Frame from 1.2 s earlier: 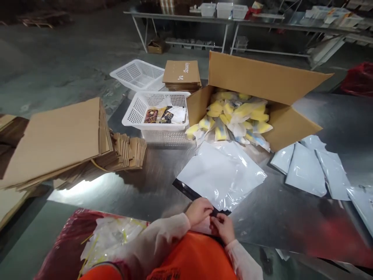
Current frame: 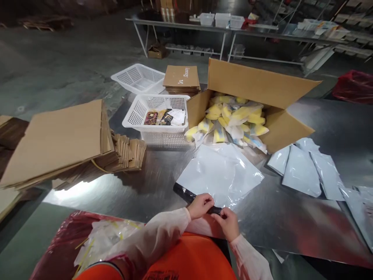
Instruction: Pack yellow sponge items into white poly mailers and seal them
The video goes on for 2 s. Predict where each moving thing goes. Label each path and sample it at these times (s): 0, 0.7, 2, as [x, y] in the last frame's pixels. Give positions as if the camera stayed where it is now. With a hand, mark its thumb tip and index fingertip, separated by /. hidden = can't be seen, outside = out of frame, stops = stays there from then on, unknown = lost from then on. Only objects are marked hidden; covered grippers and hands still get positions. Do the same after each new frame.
left hand: [213, 204]/[215, 206] [213, 210]/[216, 212] [209, 190]/[206, 191]
right hand: [212, 211]/[222, 220] [214, 207]/[220, 216] [234, 216]/[236, 217]

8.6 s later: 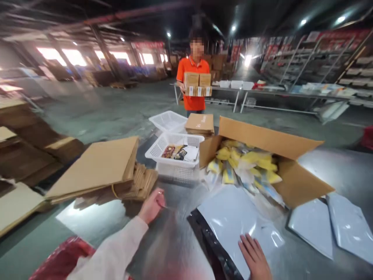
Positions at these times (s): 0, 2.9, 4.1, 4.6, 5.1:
white poly mailer: [230, 229] [358, 268] outside outside hidden
white poly mailer: hidden [236, 242] [236, 236] [236, 230] [245, 238]
wrapped yellow sponge item: hidden hidden [212, 237] [224, 260] hidden
right hand: [250, 265]/[238, 248] outside [227, 267]/[224, 266] [241, 258]/[235, 254] [263, 275]/[264, 269]

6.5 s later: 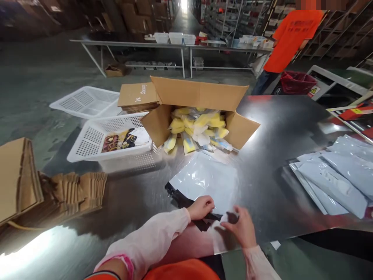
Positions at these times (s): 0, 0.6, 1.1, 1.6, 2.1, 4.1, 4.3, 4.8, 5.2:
white poly mailer: [209, 189] [206, 189] [209, 178] [215, 179] [232, 177] [282, 166] stops
white poly mailer: hidden hidden [200, 208] [200, 208] [200, 208] [200, 182] [200, 182] [199, 182] [199, 179]
left hand: [213, 204]/[213, 207] [148, 174]/[143, 170] [189, 183]/[188, 185] [200, 174]/[197, 164] [198, 149]/[197, 147] [198, 203]/[200, 208] [201, 213]/[203, 214] [210, 208]/[212, 211] [204, 206]/[204, 211]
right hand: [223, 216]/[227, 209] [229, 204]/[223, 200] [228, 199]/[226, 199] [228, 185]/[243, 182] [248, 179]/[245, 175] [208, 208]/[216, 195] [212, 215]/[213, 215] [211, 213]/[211, 218] [217, 191]/[215, 191]

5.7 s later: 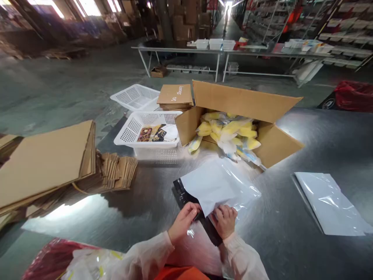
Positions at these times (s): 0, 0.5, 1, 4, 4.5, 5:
white poly mailer: [210, 191] [217, 199] [218, 194] [358, 203] stops
white poly mailer: hidden hidden hidden [222, 191] [222, 187] [209, 210]
clear adhesive liner strip: [191, 232] [134, 197] hidden hidden hidden hidden
left hand: [197, 209]/[196, 214] [136, 173]/[132, 175] [190, 191]/[193, 193] [203, 223]/[202, 223] unknown
right hand: [214, 211]/[214, 210] [237, 216]/[233, 217] [231, 224]/[224, 221] [228, 209]/[225, 205] [231, 213]/[227, 206] [220, 252]/[226, 247]

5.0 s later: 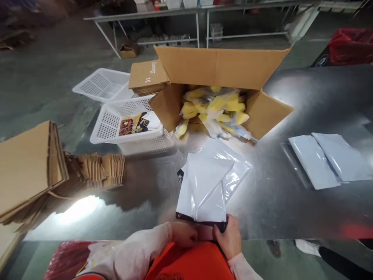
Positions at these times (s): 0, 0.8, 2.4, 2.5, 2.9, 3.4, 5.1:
white poly mailer: [204, 188] [216, 195] [209, 189] [207, 189] [210, 189] [215, 171] hidden
clear adhesive liner strip: hidden hidden [143, 205] [120, 208] hidden hidden hidden
left hand: [197, 246]/[193, 249] [234, 160]/[229, 153] [123, 190]/[125, 197] [122, 185]/[120, 185] [186, 188]/[193, 189] [192, 167]/[189, 169] unknown
right hand: [217, 222]/[223, 216] [228, 224]/[224, 224] [231, 205]/[224, 205] [232, 205]/[223, 203] [234, 206]/[227, 200] [233, 183]/[236, 189] unknown

